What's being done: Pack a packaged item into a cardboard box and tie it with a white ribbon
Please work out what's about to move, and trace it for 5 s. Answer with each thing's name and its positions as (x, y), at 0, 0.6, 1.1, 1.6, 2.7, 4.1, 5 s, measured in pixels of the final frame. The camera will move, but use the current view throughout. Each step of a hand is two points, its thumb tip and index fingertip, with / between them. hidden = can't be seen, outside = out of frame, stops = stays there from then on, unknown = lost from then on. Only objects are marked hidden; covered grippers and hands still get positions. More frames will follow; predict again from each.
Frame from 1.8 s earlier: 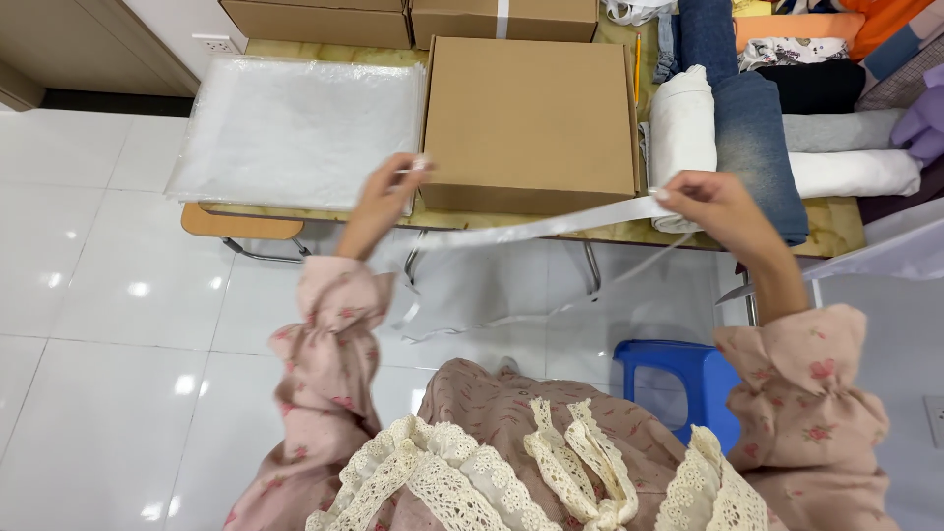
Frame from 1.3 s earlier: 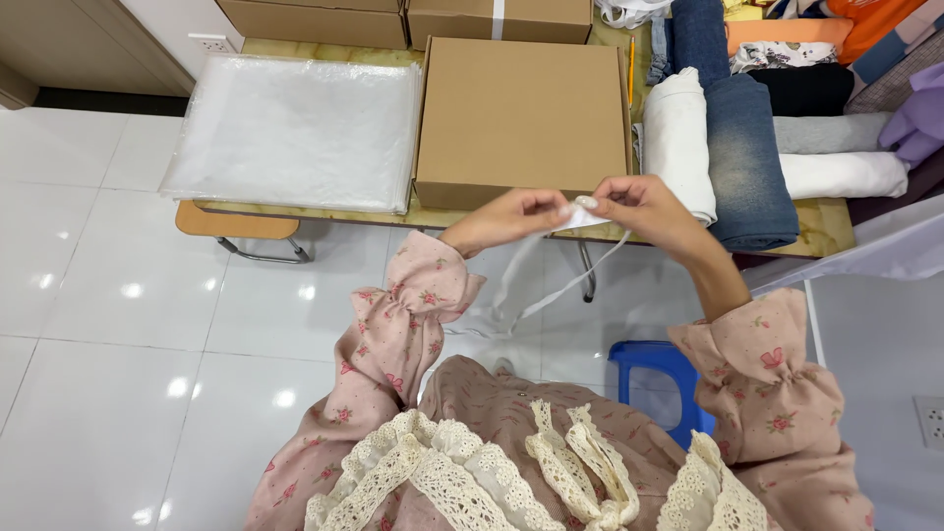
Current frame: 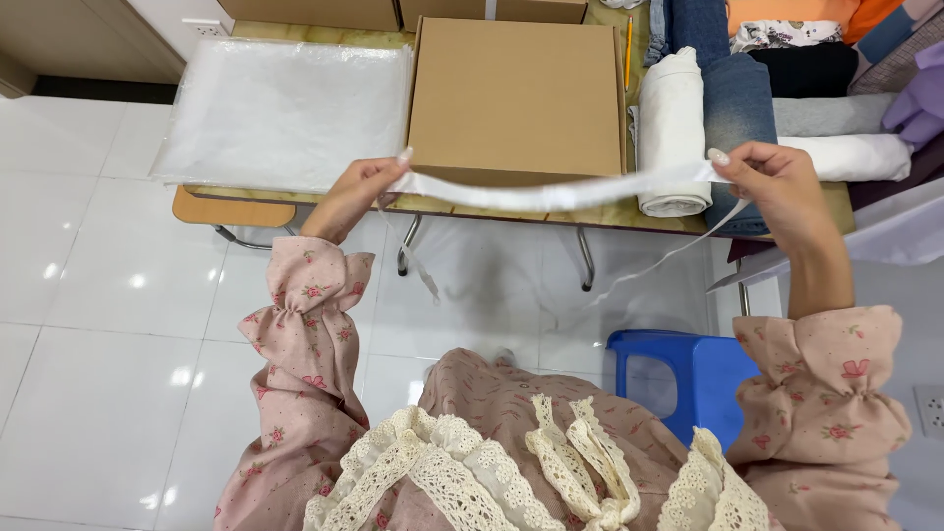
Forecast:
long white ribbon: (549, 198) (543, 170) (546, 173) (554, 179) (543, 197) (520, 152) (506, 130)
left hand: (410, 154)/(386, 190) (392, 147)/(382, 178) (375, 159)/(369, 189) (406, 173)/(389, 197) (372, 152)/(357, 184) (385, 142)/(383, 151) (385, 120)/(385, 129)
right hand: (715, 159)/(728, 180) (703, 172)/(714, 188) (725, 160)/(739, 180) (712, 154)/(727, 176) (705, 172)/(726, 199) (655, 154)/(658, 158) (620, 128)/(633, 134)

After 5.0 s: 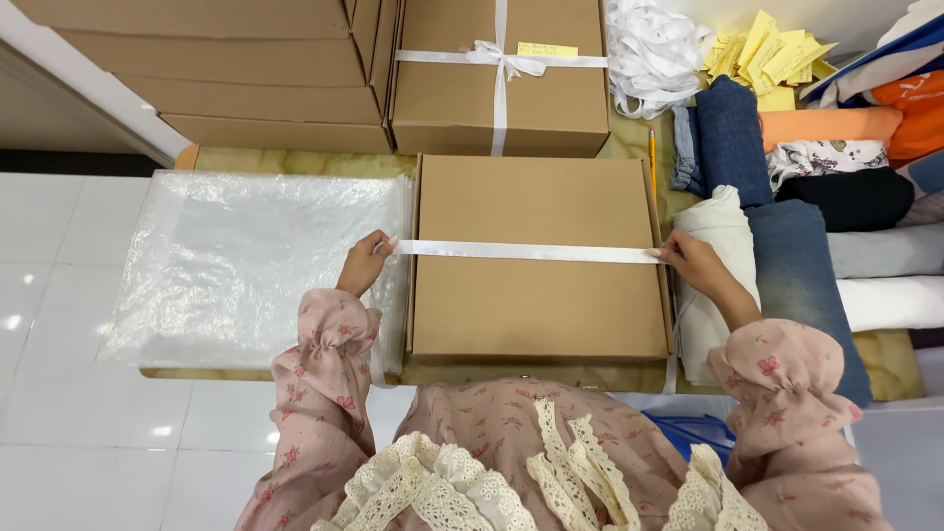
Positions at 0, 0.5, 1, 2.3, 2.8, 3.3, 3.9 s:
brown cardboard box: (537, 257) (537, 257) (546, 262) (558, 265) (557, 195) (551, 178) (562, 113)
long white ribbon: (528, 251) (537, 258) (542, 254) (548, 200) (408, 274) (412, 265) (423, 234)
left hand: (393, 242)/(393, 249) (407, 257)/(407, 269) (418, 258)/(419, 268) (376, 257)/(396, 260) (386, 224)/(397, 222) (394, 221)/(402, 216) (420, 205)/(421, 200)
right hand: (654, 250)/(667, 254) (680, 266)/(671, 255) (659, 257)/(652, 262) (691, 248)/(674, 247) (687, 231)/(669, 229) (669, 225)/(654, 228) (636, 214)/(638, 207)

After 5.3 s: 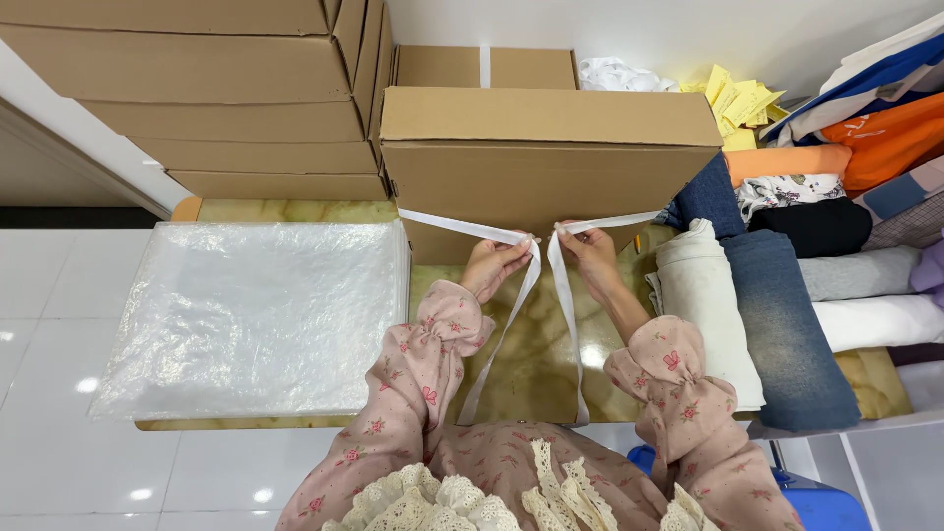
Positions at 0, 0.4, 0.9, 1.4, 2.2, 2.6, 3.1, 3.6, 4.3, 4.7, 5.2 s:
long white ribbon: (528, 240) (539, 249) (542, 249) (538, 245) (523, 228) (534, 218) (543, 218) (543, 221) (543, 223) (535, 223) (535, 224)
left hand: (531, 240)/(528, 233) (531, 244)/(529, 241) (546, 244)/(543, 243) (541, 244)/(540, 240) (535, 223)/(525, 225) (545, 215)/(525, 222) (548, 214)/(525, 219) (550, 221)/(527, 224) (546, 225)/(527, 227) (543, 222)/(521, 226) (537, 219)/(517, 221)
right hand: (556, 226)/(559, 221) (542, 237)/(546, 231) (543, 236)/(546, 231) (541, 229)/(542, 237) (515, 242)/(520, 239) (565, 238)/(554, 259) (672, 352)/(674, 373) (639, 325)/(635, 313) (543, 223)/(541, 236) (546, 211)/(541, 241) (545, 227)/(551, 225)

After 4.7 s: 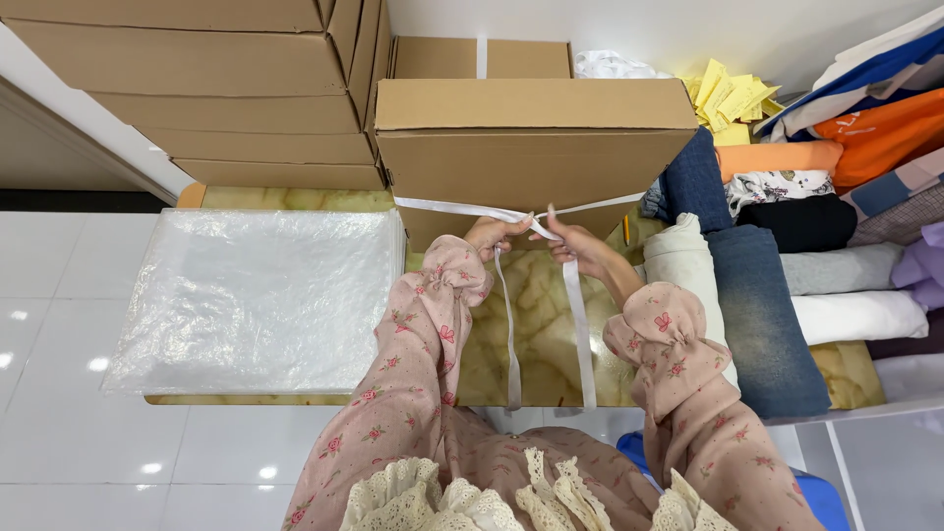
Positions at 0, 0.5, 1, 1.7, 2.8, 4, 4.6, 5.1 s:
left hand: (540, 219)/(519, 222) (535, 216)/(515, 217) (532, 215)/(514, 215) (532, 213)/(516, 214) (508, 214)/(512, 213) (517, 199)/(525, 190) (523, 196)/(534, 194) (542, 135)/(554, 133)
right hand: (544, 209)/(538, 238) (544, 224)/(550, 222) (539, 218)/(543, 219) (541, 213)/(542, 221) (548, 206)/(547, 213) (524, 236)/(525, 225) (520, 244)/(509, 233) (516, 244)/(503, 234)

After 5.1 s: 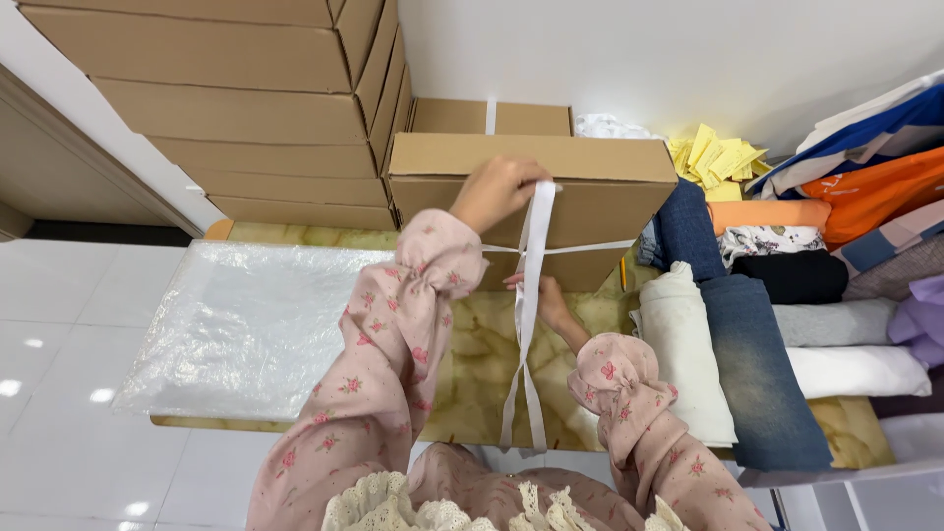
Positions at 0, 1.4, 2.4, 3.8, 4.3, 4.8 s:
brown cardboard box: (528, 207) (528, 207) (533, 216) (459, 286) (429, 354) (456, 353)
long white ribbon: (533, 251) (524, 252) (539, 257) (501, 282) (460, 318) (484, 320)
left hand: (538, 187)/(548, 186) (528, 155)/(531, 156) (549, 228)/(534, 160) (318, 322)/(300, 233) (340, 379)/(362, 326) (389, 379)/(416, 349)
right hand: (516, 286)/(504, 277) (528, 286)/(515, 278) (538, 293)/(530, 288) (557, 240)/(528, 241) (546, 164)/(527, 174) (552, 160)/(545, 165)

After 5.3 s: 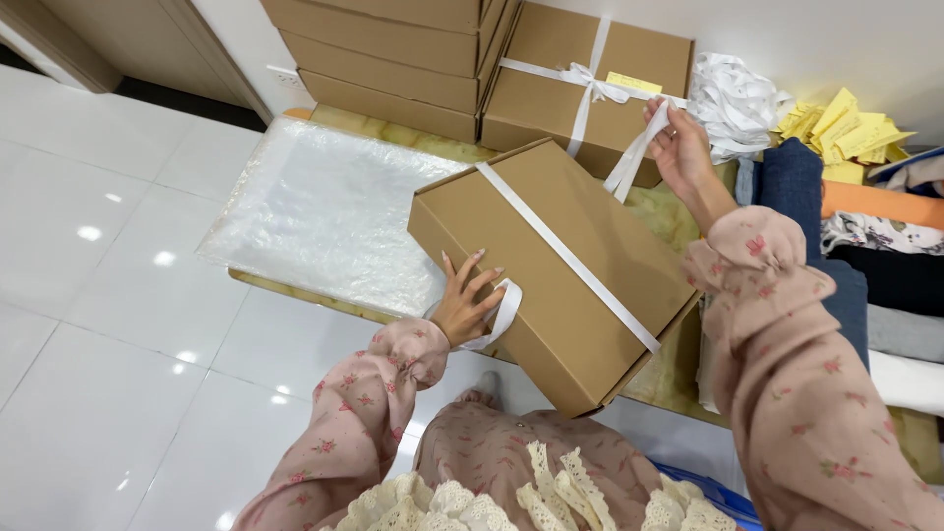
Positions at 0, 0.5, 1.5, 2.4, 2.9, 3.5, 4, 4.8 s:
brown cardboard box: (553, 273) (551, 281) (587, 266) (583, 258) stops
long white ribbon: (569, 258) (566, 276) (617, 280) (591, 271) (586, 257) (597, 252) (610, 242) (590, 242)
left hand: (483, 307)/(513, 288) (483, 315)/(503, 316) (578, 322)/(592, 308) (591, 267)/(594, 261) (590, 257)/(590, 247) (602, 260)/(602, 251) (617, 254)/(616, 246) (598, 243)/(599, 236)
right hand: (669, 105)/(659, 97) (654, 102)/(643, 95) (618, 282)/(614, 277) (595, 282)/(595, 277) (586, 268)/(584, 266) (647, 167)/(642, 165) (667, 126)/(667, 122) (644, 261)/(643, 256)

